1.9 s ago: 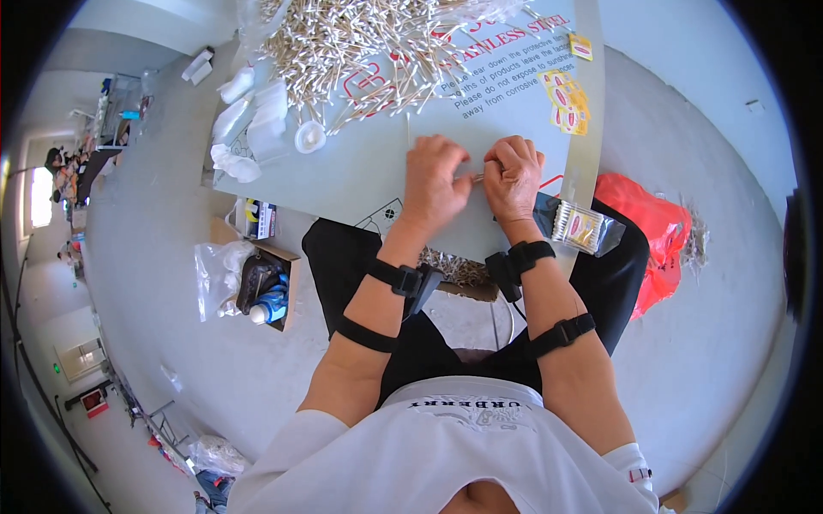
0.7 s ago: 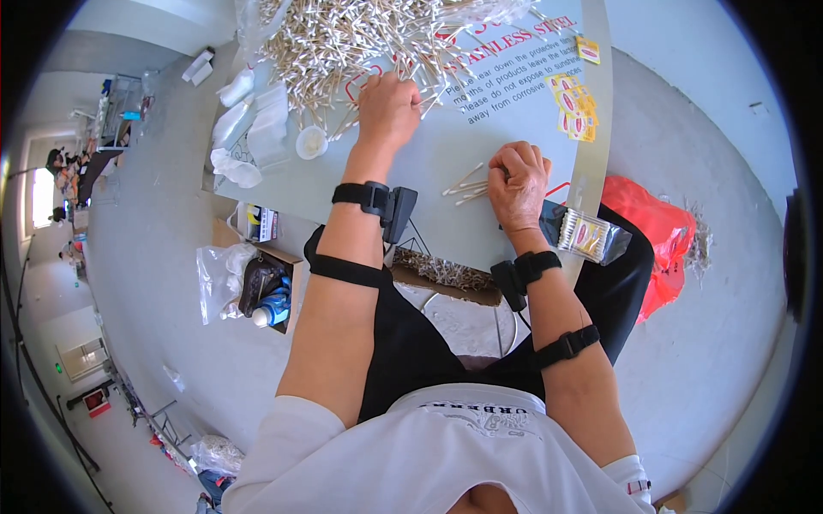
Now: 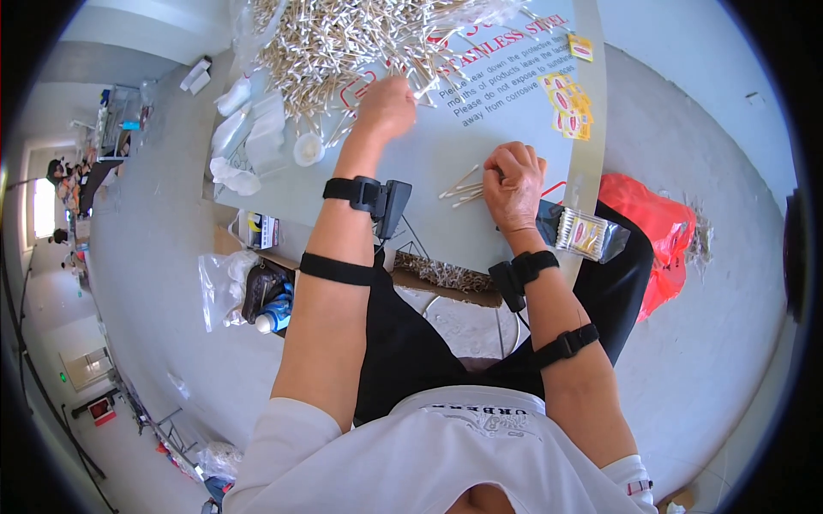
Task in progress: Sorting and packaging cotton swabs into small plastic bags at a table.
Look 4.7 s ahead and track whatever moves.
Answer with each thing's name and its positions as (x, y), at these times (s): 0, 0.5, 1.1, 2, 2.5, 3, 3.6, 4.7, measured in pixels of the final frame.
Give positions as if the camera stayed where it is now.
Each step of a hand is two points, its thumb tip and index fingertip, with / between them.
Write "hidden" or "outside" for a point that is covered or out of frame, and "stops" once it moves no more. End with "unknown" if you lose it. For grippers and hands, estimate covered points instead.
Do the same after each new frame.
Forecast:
left hand: (410, 102)/(407, 100) (398, 169)/(396, 164) (405, 111)/(403, 109) (416, 105)/(414, 100) (385, 63)/(386, 59) (423, 200)/(428, 198) (427, 129)/(423, 127) (431, 99)/(442, 89)

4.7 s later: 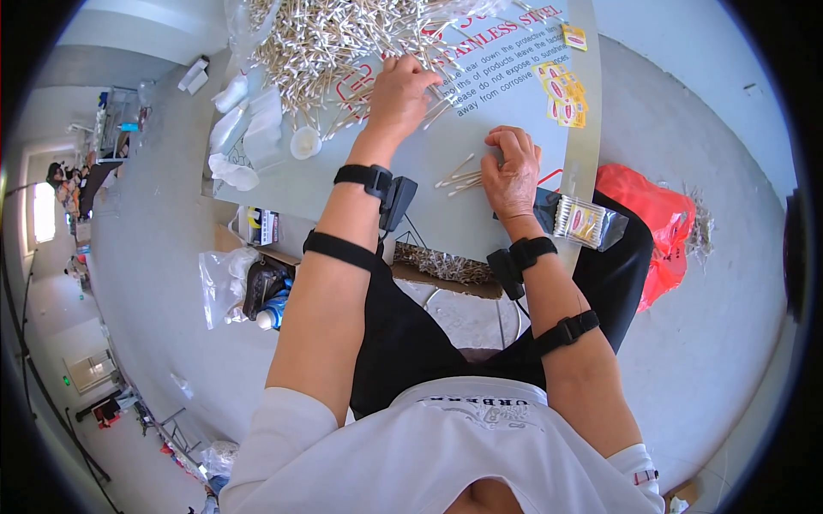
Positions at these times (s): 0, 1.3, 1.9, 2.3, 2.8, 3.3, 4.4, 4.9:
small bunch of cotton swabs: hidden (468, 174) (464, 168) (462, 168) (464, 167) (465, 168) (504, 188) (503, 188)
left hand: (423, 92)/(434, 81) (458, 139)/(455, 134) (441, 89)/(446, 87) (451, 68)/(459, 64) (439, 89)/(441, 83) (420, 102)/(423, 88) (506, 202)/(501, 144) (471, 157)/(453, 125)

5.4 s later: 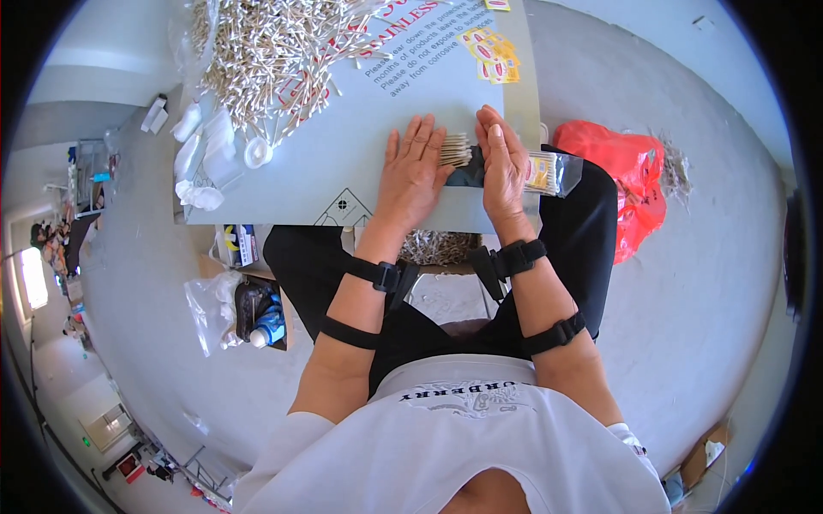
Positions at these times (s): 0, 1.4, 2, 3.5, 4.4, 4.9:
clear plastic swab bag with yellow label: (547, 172) (547, 172) (547, 172) (529, 170) stops
small bunch of cotton swabs: (451, 149) (457, 155) (460, 158) hidden (501, 167) (501, 168)
right hand: (497, 124)/(484, 109) (477, 151)/(483, 122) (478, 156)/(480, 150) (519, 172)/(528, 135) unknown

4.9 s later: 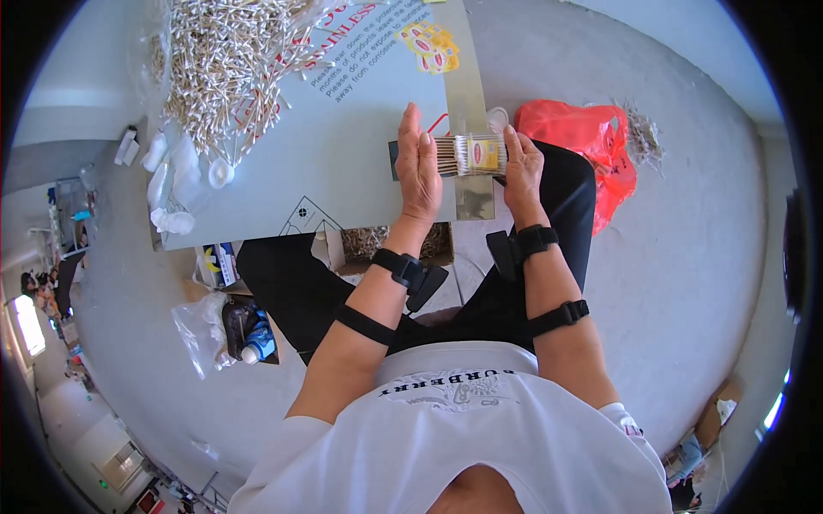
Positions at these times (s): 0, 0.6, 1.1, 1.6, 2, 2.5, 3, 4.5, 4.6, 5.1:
clear plastic swab bag with yellow label: (485, 153) (484, 154) (490, 151) (493, 151) (497, 149) (500, 149) (503, 150) (488, 148) stops
left hand: (428, 133)/(414, 105) (430, 126)/(438, 105) (422, 125)/(437, 104) (424, 125)/(443, 104) (424, 124)/(446, 102) (418, 124)/(448, 100) (415, 126)/(445, 104) (431, 126)/(439, 114) (431, 126)/(439, 114) (441, 132)/(442, 121)
right hand: (507, 126)/(494, 136) (511, 126)/(497, 139) (519, 127)/(507, 136) (524, 126)/(513, 133) (527, 128)/(514, 133) (531, 128)/(515, 134) (542, 128)/(520, 133) (513, 144)/(518, 144) (514, 143)/(519, 144) (504, 147)/(520, 145)

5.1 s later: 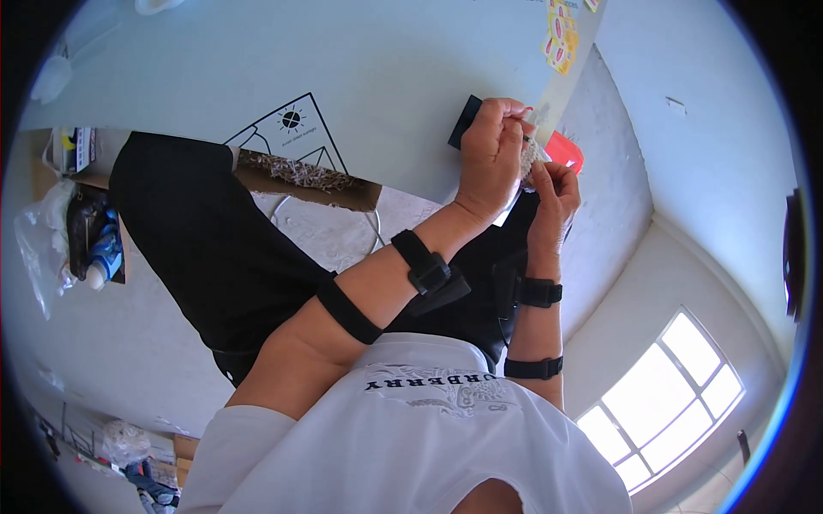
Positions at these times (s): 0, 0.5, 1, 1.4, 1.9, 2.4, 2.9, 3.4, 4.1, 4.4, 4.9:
clear plastic swab bag with yellow label: (531, 154) (531, 163) (530, 166) (526, 164) (523, 162) (519, 159) (527, 165) (527, 162) (556, 200) (545, 203) (539, 180)
left hand: (517, 121)/(525, 113) (522, 130)/(529, 109) (532, 146)/(527, 104) (534, 151)/(525, 108) (536, 142)/(526, 107) (528, 122)/(508, 118) (507, 130)/(501, 121) (522, 148)/(515, 130) (561, 210)/(604, 206) (547, 223)/(588, 212) (531, 175)/(541, 174)
right hand: (536, 162)/(543, 166) (528, 167)/(539, 165) (514, 186)/(546, 150) (503, 172)/(527, 140) (497, 166)/(521, 132) (493, 167)/(520, 133) (558, 168)/(585, 171) (546, 150)/(535, 148) (555, 160)/(546, 160) (542, 155)/(533, 154) (556, 184)/(564, 154)

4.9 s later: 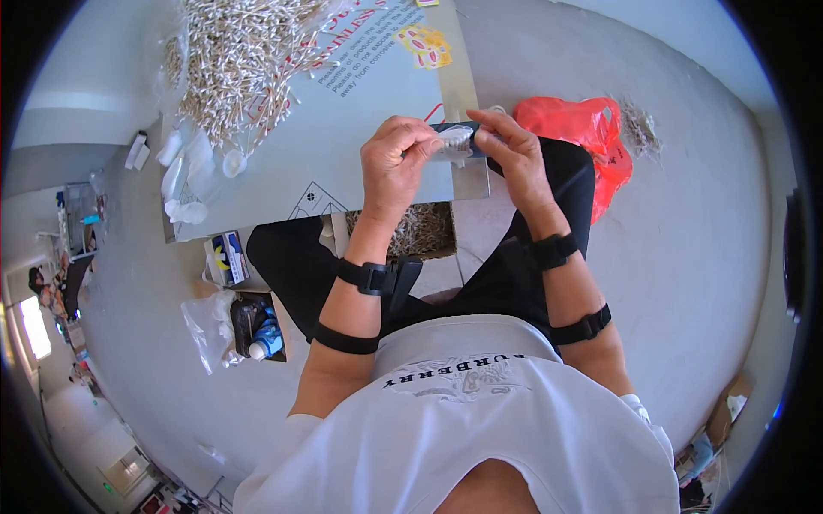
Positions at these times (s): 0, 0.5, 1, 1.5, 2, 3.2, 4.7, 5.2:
clear plastic swab bag with yellow label: (454, 141) (440, 163) (443, 165) (446, 165) (442, 164) (449, 170) (455, 182) (463, 187)
left hand: (438, 143)/(433, 138) (431, 162)/(430, 156) (437, 155)/(429, 155) (429, 165)/(430, 162) (423, 165)/(424, 160) (428, 172)/(430, 168) (479, 193)/(470, 164) (490, 200)/(482, 174)
right hand: (475, 133)/(469, 110) (449, 158)/(447, 148) (454, 158)/(461, 153) (462, 167)/(465, 159) (458, 159)/(460, 156) (466, 169)/(470, 166) (458, 189)/(457, 164) (462, 189)/(460, 166)

